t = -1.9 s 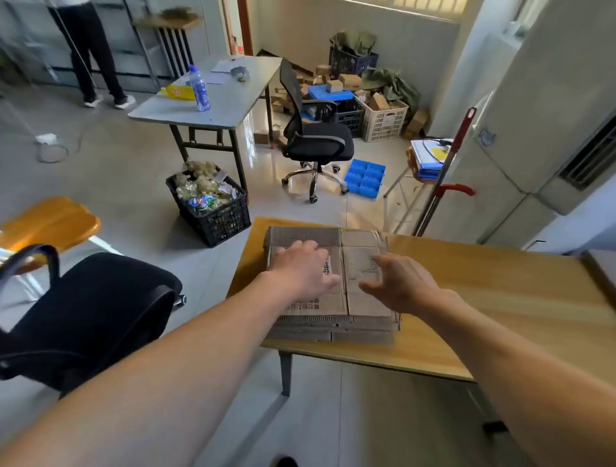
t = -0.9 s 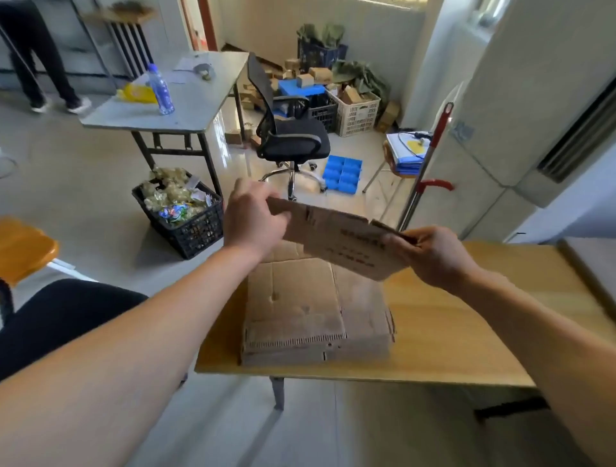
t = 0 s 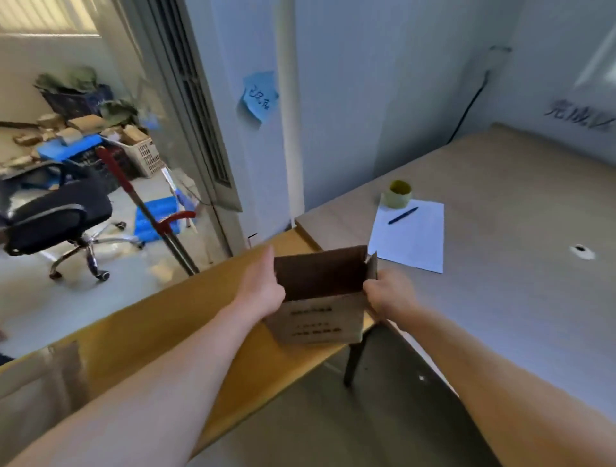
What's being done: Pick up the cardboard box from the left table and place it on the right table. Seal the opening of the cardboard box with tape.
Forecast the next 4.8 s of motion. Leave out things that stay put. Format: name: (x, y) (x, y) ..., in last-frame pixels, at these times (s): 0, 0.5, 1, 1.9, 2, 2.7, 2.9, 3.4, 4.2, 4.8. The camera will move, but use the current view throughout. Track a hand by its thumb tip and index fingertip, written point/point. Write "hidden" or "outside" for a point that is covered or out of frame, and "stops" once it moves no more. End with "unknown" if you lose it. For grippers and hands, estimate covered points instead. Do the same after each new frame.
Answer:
small brown cardboard box: (321, 297) (496, 280) (518, 282) (524, 327) (524, 328) (549, 355) (548, 354) (543, 355) (529, 358) (529, 358)
left hand: (273, 288)/(269, 242) (469, 248)/(471, 238) (504, 272)/(506, 242) (519, 291)/(512, 287) (528, 284)/(525, 278) (559, 317)/(558, 315) (569, 316)/(559, 317) (561, 320)/(560, 315) outside (567, 271)/(570, 277)
right hand: (369, 283)/(365, 292) (569, 302)/(564, 293) (539, 281)/(544, 297) (566, 330)/(591, 312) (577, 332)/(592, 316) outside outside outside outside outside

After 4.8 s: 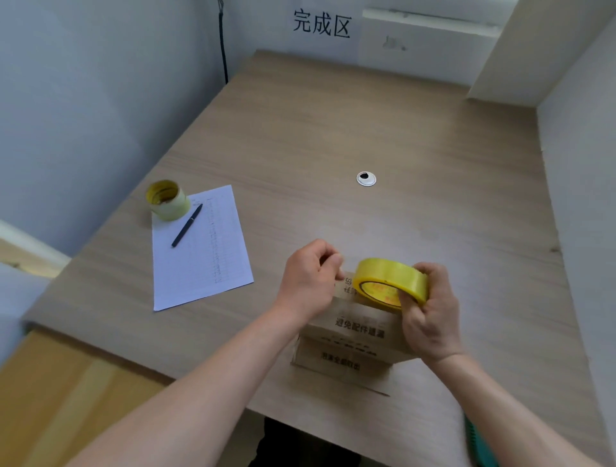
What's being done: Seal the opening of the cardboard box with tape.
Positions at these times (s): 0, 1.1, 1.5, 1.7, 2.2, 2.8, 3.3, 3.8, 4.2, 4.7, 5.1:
small brown cardboard box: (358, 327) (358, 327) (349, 333) (352, 334) (356, 326) (366, 328) (368, 330) (364, 320) (360, 300) (374, 300) (376, 303)
yellow roll of packing tape: (390, 284) (362, 299) (360, 302) (359, 300) (418, 323) (460, 353) (454, 366) (451, 387) (378, 398) (358, 378) (346, 390)
left hand: (334, 255)/(337, 265) (288, 287)/(293, 294) (301, 285)/(288, 270) (314, 277)/(315, 262) (319, 278)/(325, 265) (324, 277)/(332, 264) (326, 275)/(332, 261) (384, 362)/(406, 311) (355, 352)/(391, 315) (373, 394)/(356, 347) (359, 356)/(361, 362)
right hand: (402, 292)/(409, 273) (377, 305)/(381, 284) (376, 306)/(381, 282) (369, 306)/(376, 283) (430, 297)/(431, 316) (441, 321)/(461, 332) (431, 333)/(438, 342) (419, 354)/(425, 323) (396, 333)/(415, 335) (379, 325)/(405, 284) (378, 324)/(402, 283)

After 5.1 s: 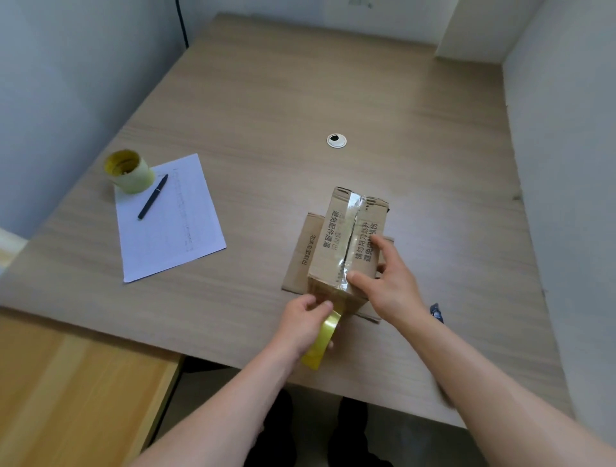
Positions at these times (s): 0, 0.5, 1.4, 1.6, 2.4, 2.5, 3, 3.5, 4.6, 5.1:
yellow roll of packing tape: (321, 337) (325, 336) (316, 343) (318, 347) (350, 368) (349, 368) (353, 362) (360, 362) (398, 287) (394, 282)
green utility knife: (438, 316) (454, 342) (408, 354) (427, 345) (432, 363) stops
left hand: (332, 304)/(334, 309) (339, 301)/(334, 312) (330, 300)/(318, 315) (333, 306)/(330, 317) (344, 331)/(352, 325) (339, 328)/(344, 320) (339, 333)/(343, 332) (310, 298)/(311, 307) (314, 253)/(298, 232) (348, 287)/(355, 249)
right hand: (348, 272)/(370, 231) (451, 360)/(453, 339) (416, 362)/(416, 339) (430, 364)/(442, 344) (344, 335)/(337, 330) (344, 332)/(336, 332) (336, 335)/(331, 339) (358, 372)/(370, 308) (371, 291)/(377, 265) (368, 295)/(381, 267)

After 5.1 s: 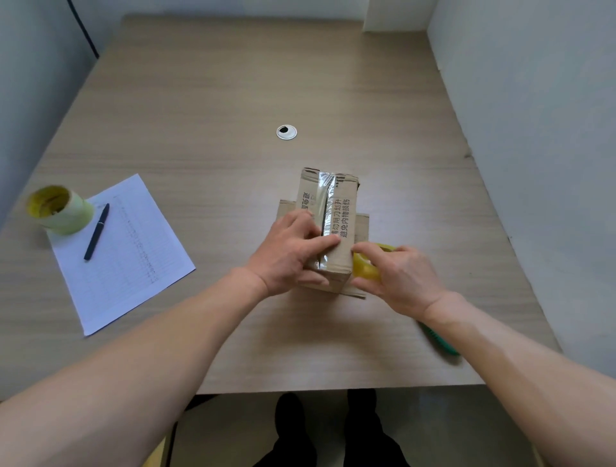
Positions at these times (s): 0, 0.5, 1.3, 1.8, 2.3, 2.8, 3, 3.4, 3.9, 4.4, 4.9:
small brown cardboard box: (325, 231) (322, 230) (321, 240) (319, 242) (317, 240) (315, 241) (315, 242) (321, 240) (318, 238) (298, 218) (284, 189)
yellow roll of packing tape: (377, 263) (374, 276) (390, 240) (383, 247) (391, 238) (391, 239) (390, 241) (379, 252) (406, 213) (393, 193) (366, 202)
green utility knife: (438, 337) (438, 337) (438, 337) (438, 337) (424, 312) (409, 304) (448, 318) stops
left hand: (334, 280)/(331, 239) (334, 279)/(331, 244) (381, 275)/(377, 226) (364, 261)/(370, 242) (374, 261)/(374, 244) (375, 262)/(375, 245) (374, 261)/(373, 245) (379, 264)/(369, 234) (352, 277)/(343, 240) (293, 257)/(289, 216) (262, 173)/(279, 174)
right hand: (355, 282)/(361, 251) (362, 303)/(361, 238) (391, 262)/(391, 256) (408, 279)/(418, 248) (408, 325)/(401, 302) (416, 319)/(418, 296) (418, 283)/(436, 254) (368, 262)/(358, 227) (377, 232)/(378, 229) (391, 202)/(393, 200) (360, 207)/(362, 198)

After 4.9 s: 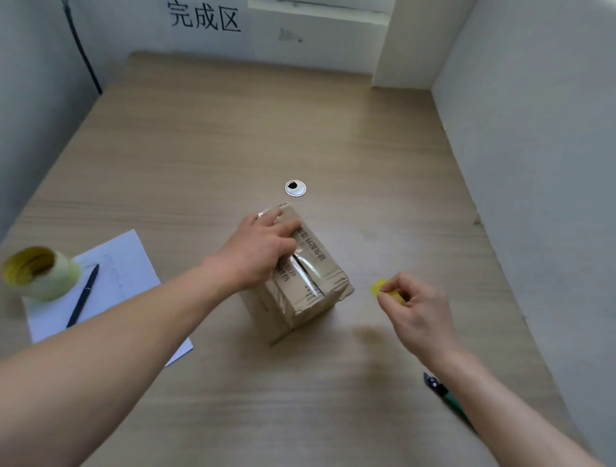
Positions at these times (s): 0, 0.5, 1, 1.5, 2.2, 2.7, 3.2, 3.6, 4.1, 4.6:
small brown cardboard box: (298, 270) (292, 268) (292, 268) (294, 265) (289, 248) (297, 277) (299, 284) (302, 287) stops
yellow roll of packing tape: (389, 294) (373, 360) (396, 285) (371, 259) (355, 253) (366, 288) (366, 317) (371, 270) (372, 271) (377, 272)
green utility knife: (452, 403) (452, 403) (452, 403) (452, 403) (452, 403) (452, 403) (452, 403) (452, 403) (452, 403) (417, 365)
left hand: (275, 250)/(292, 250) (352, 331)/(350, 338) (307, 314)/(310, 324) (295, 304)/(295, 307) (305, 290)/(304, 261) (311, 301)/(312, 293) (318, 315)/(349, 264) (365, 315)/(357, 249) (356, 299)/(358, 280) (362, 302)/(363, 282)
right hand: (381, 296)/(385, 290) (351, 356)/(348, 328) (377, 296)/(363, 262) (348, 280)/(333, 253) (336, 280)/(328, 253) (346, 317)/(342, 288) (361, 337)/(344, 291) (372, 290)/(372, 290) (387, 311)/(381, 285) (427, 382)/(418, 356)

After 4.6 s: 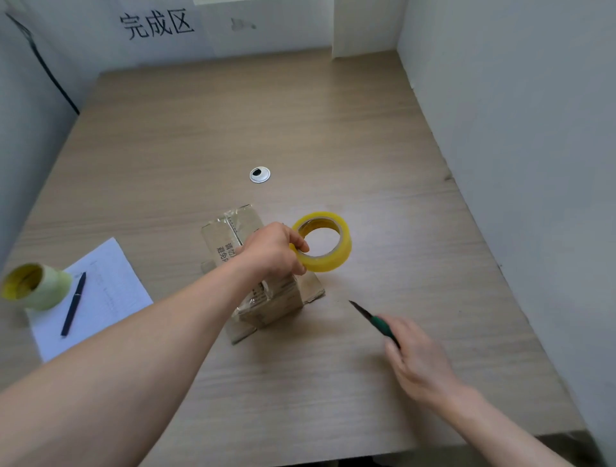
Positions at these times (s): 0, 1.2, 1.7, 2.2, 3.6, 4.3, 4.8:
small brown cardboard box: (252, 270) (251, 272) (240, 264) stops
yellow roll of packing tape: (321, 242) (318, 245) (296, 265) (290, 264) (355, 278) (362, 278) (322, 288)
left hand: (309, 273)/(308, 253) (307, 273)/(305, 255) (305, 303)/(284, 262) (296, 285)/(286, 259) (260, 291)/(259, 274) (260, 292)/(262, 275) (253, 293)/(250, 261)
right hand: (386, 341)/(378, 317) (315, 272)/(307, 235) (311, 270)/(283, 253) (303, 264)/(298, 271) (334, 296)/(341, 293) (339, 289)/(342, 280) (291, 258)/(310, 230)

